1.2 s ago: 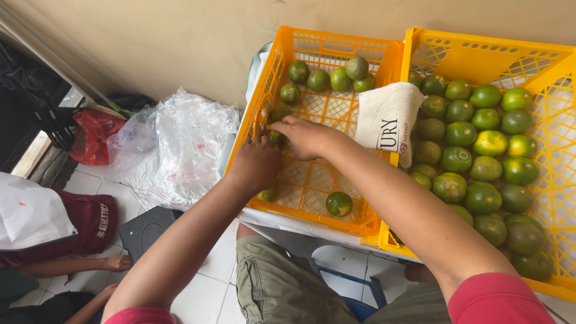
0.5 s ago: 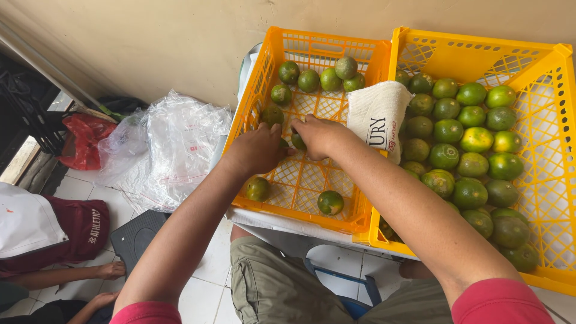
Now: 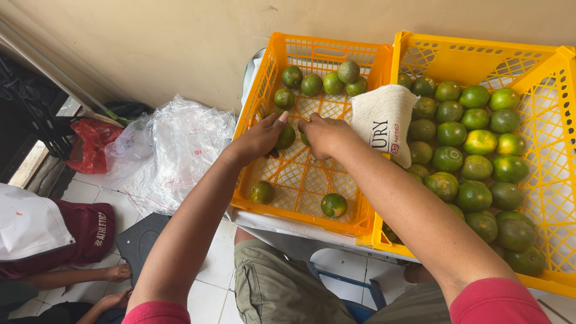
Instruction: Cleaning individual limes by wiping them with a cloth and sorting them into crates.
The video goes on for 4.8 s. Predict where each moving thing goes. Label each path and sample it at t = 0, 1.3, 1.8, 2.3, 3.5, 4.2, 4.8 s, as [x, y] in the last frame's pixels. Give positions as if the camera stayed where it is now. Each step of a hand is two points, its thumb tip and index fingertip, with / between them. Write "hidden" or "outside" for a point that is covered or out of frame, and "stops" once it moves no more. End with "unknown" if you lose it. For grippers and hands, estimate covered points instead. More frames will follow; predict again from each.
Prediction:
large green lime: [284, 136] [439, 93] [432, 104] [439, 108] [438, 97] [432, 98] [424, 102]
white printed cloth: [383, 121] [453, 125] [444, 123] [444, 134] [435, 134] [437, 137] [434, 123]
small green lime: [308, 138] [320, 135] stops
left hand: [288, 112]/[288, 127] [443, 93]/[440, 67] [444, 122]/[436, 81] [441, 123]/[437, 90] [430, 105]/[440, 77] [422, 101]/[427, 79] [412, 96]/[419, 80]
right hand: [323, 151]/[304, 127] [520, 80]/[476, 79] [463, 114]/[462, 75] [474, 109]/[461, 81] [460, 113]/[464, 81] [460, 115]/[466, 79] [442, 120]/[449, 84]

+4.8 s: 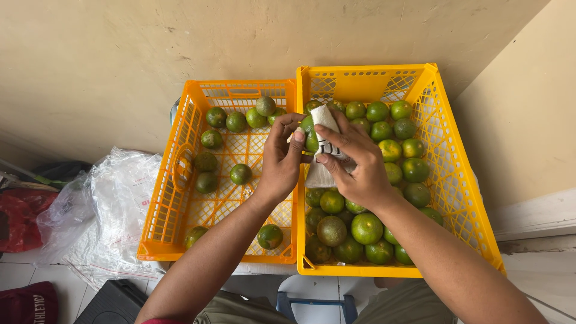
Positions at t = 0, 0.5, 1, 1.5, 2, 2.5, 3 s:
large green lime: [312, 133] [312, 130] [322, 139] [324, 145] [327, 136] [323, 135] [318, 132]
white printed cloth: [326, 150] [325, 151] [333, 167] [338, 168] [338, 169] [330, 166] [326, 169]
left hand: [299, 131]/[304, 115] [299, 130]/[307, 110] [321, 146]/[322, 124] [317, 143]/[320, 125] [322, 150]/[321, 122] [320, 145]/[318, 116] [311, 139]/[304, 121]
right hand: [320, 151]/[314, 121] [342, 146]/[321, 123] [351, 134]/[328, 114] [351, 132]/[325, 117] [353, 131]/[334, 111] [344, 133]/[330, 109] [335, 140]/[332, 111]

